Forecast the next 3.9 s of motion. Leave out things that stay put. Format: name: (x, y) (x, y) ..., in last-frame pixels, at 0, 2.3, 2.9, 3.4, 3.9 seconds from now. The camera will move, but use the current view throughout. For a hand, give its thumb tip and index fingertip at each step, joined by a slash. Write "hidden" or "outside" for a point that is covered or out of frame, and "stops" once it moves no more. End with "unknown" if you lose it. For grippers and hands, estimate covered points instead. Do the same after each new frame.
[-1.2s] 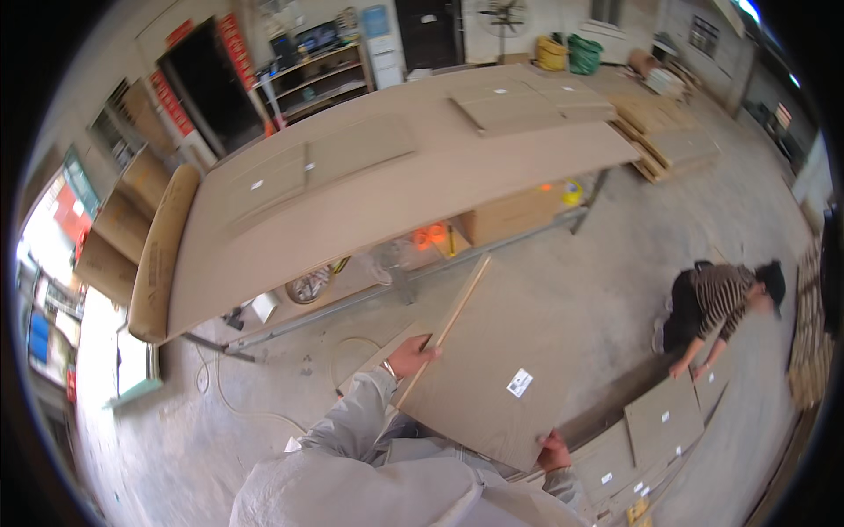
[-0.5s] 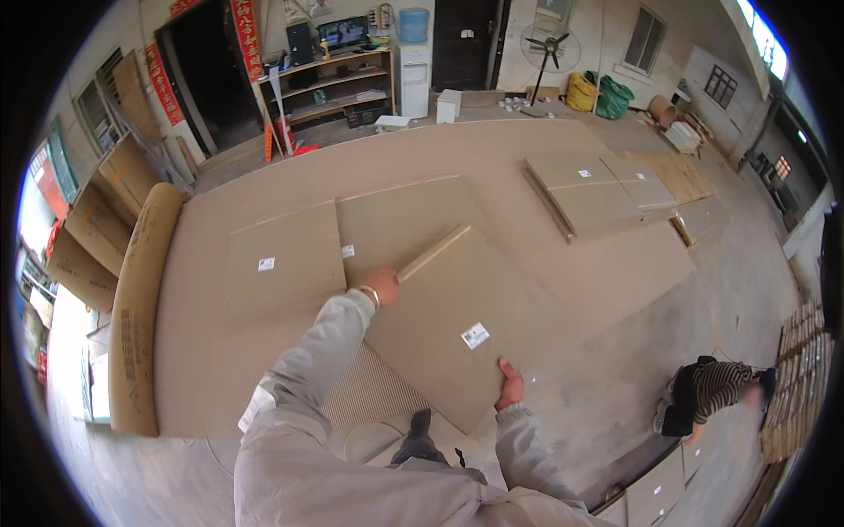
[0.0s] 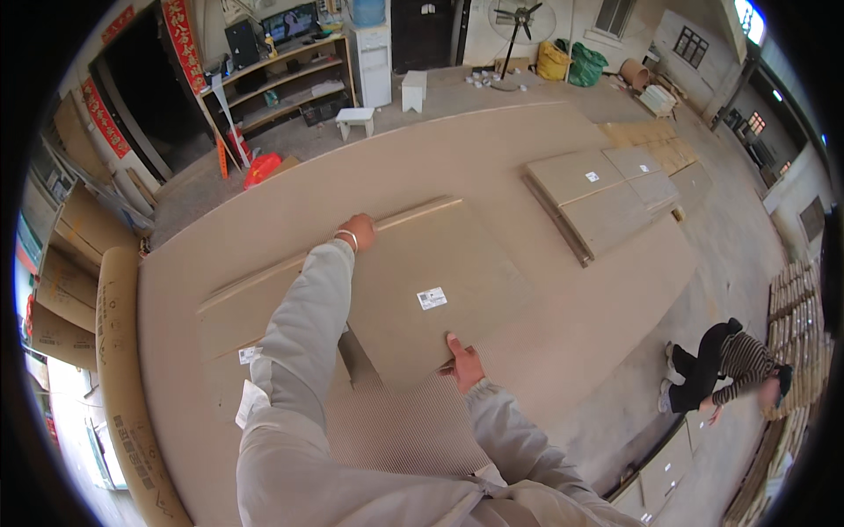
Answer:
wooden panel with white label: (435, 283) (423, 276) (406, 280) stops
left hand: (375, 227)/(368, 226) (401, 351)/(397, 315) (386, 358)/(368, 327) (377, 351)/(362, 319) (431, 401)/(420, 377)
right hand: (451, 336)/(447, 341) (484, 308)/(478, 317) (504, 285)/(513, 278) (522, 380)/(528, 361) (538, 504)/(534, 499)

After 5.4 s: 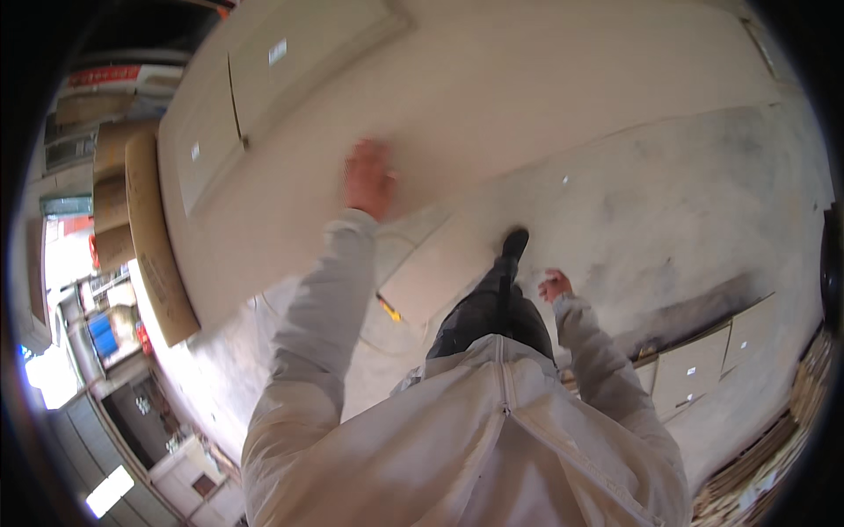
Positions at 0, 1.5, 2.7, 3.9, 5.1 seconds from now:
yellow air blow gun with hose: (390, 310) (386, 331) (413, 325) (653, 153) (267, 297)
left hand: (387, 177)/(378, 148) (383, 336)/(380, 331) (339, 409)/(338, 407) (328, 366)/(327, 365) (274, 368)/(274, 363)
right hand: (544, 282)/(544, 269) (443, 404)/(443, 398) (401, 320)/(402, 314) (658, 130)/(655, 136) (266, 277)/(270, 277)

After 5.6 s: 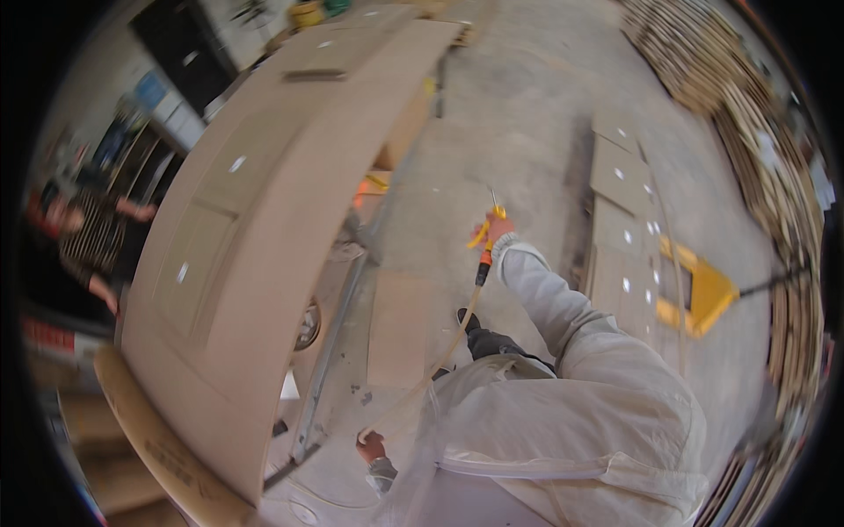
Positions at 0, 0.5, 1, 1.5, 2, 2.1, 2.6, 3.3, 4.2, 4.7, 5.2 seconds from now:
yellow air blow gun with hose: (492, 228) (569, 402) (613, 314) (556, 409) (635, 271) (616, 304) (623, 300) (563, 380) (603, 305) (623, 267) (464, 279)
left hand: (368, 429)/(369, 426) (390, 369)/(390, 361) (450, 402)/(449, 394) (458, 402)/(457, 390) (480, 392)/(476, 379) (470, 388)/(466, 376) (460, 335)/(458, 324) (438, 289)/(444, 278) (452, 300)/(446, 288) (480, 291)/(475, 284) (460, 347)/(449, 348)
right hand: (490, 214)/(489, 218) (591, 383)/(588, 385) (633, 308)/(629, 313) (588, 390)/(585, 393) (643, 266)/(640, 272) (629, 284)/(626, 289) (630, 288)/(628, 289) (589, 354)/(583, 352) (613, 266)/(606, 268) (624, 238)/(619, 241) (459, 252)/(457, 256)

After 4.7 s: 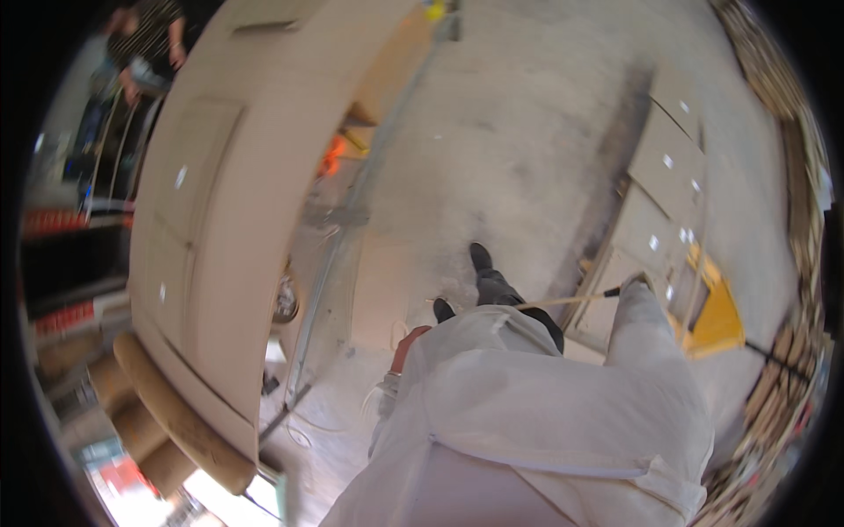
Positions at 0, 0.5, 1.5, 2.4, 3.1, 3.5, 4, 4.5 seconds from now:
yellow air blow gun with hose: (636, 281) (458, 246) (414, 380) stops
corrugated cardboard wrapping sheet: (310, 26) (310, 26) (310, 26) (310, 26) outside outside outside outside
left hand: (434, 343)/(432, 331) (415, 374)/(405, 369) (417, 301)/(396, 288) (370, 103)/(379, 104) (339, 97)/(347, 105) (357, 72)/(361, 74) (359, 62)/(358, 66) (340, 62)/(341, 66)
right hand: (642, 271)/(635, 274) (443, 245)/(439, 250) (504, 235)/(500, 235) (494, 107)/(493, 109) outside outside outside outside

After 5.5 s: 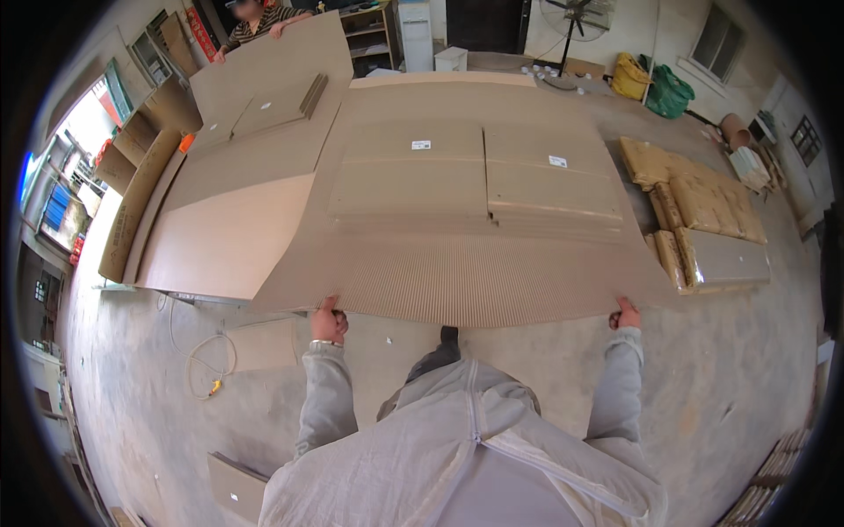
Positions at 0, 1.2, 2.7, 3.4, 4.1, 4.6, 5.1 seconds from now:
corrugated cardboard wrapping sheet: (475, 231) (469, 188) (486, 229) (486, 233) (459, 228) (470, 231) (481, 241)
stack of labeled wooden panels: (411, 171) (411, 193) hidden hidden hidden hidden hidden
left hand: (331, 293)/(333, 303) (401, 185)/(398, 189) (422, 257)/(424, 254) (420, 265)/(430, 250) (429, 269)/(442, 251) (354, 233)/(348, 211) (438, 290)/(449, 243)
right hand: (621, 293)/(620, 304) (554, 239)/(579, 231) (592, 237)/(593, 230) (628, 243)/(637, 233) (577, 257)/(585, 240) stops

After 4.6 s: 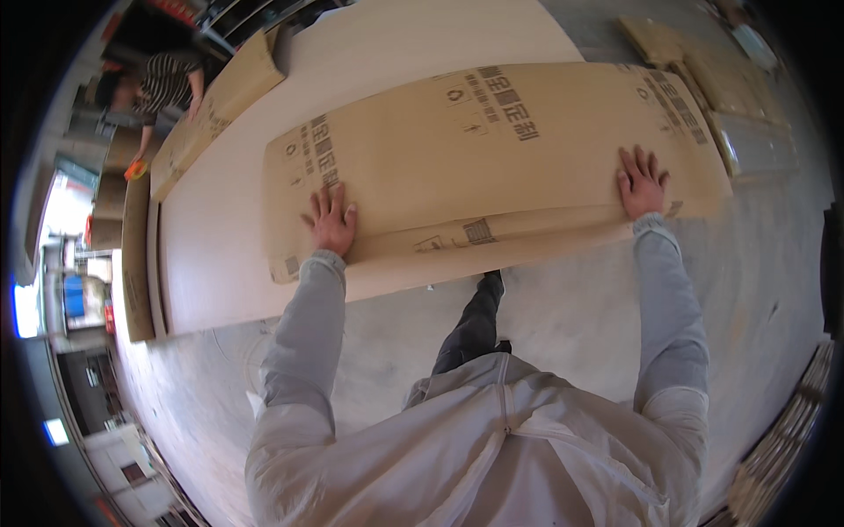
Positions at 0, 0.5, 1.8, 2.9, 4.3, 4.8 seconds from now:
corrugated cardboard wrapping sheet: (488, 158) (512, 164) (495, 211) (531, 162) (557, 114) (544, 119)
orange tape dispenser with yellow tape roll: hidden hidden hidden (503, 329) (620, 91) (610, 73)
left hand: (354, 207)/(338, 185) (471, 248)/(469, 190) (512, 216)/(520, 172) (505, 224)/(525, 186) (583, 78)/(584, 82) (569, 52)/(574, 48)
right hand: (621, 173)/(624, 149) (625, 181)/(626, 156) (488, 273)/(499, 264) (508, 334)/(524, 317) (635, 87)/(635, 78) (617, 56)/(613, 54)

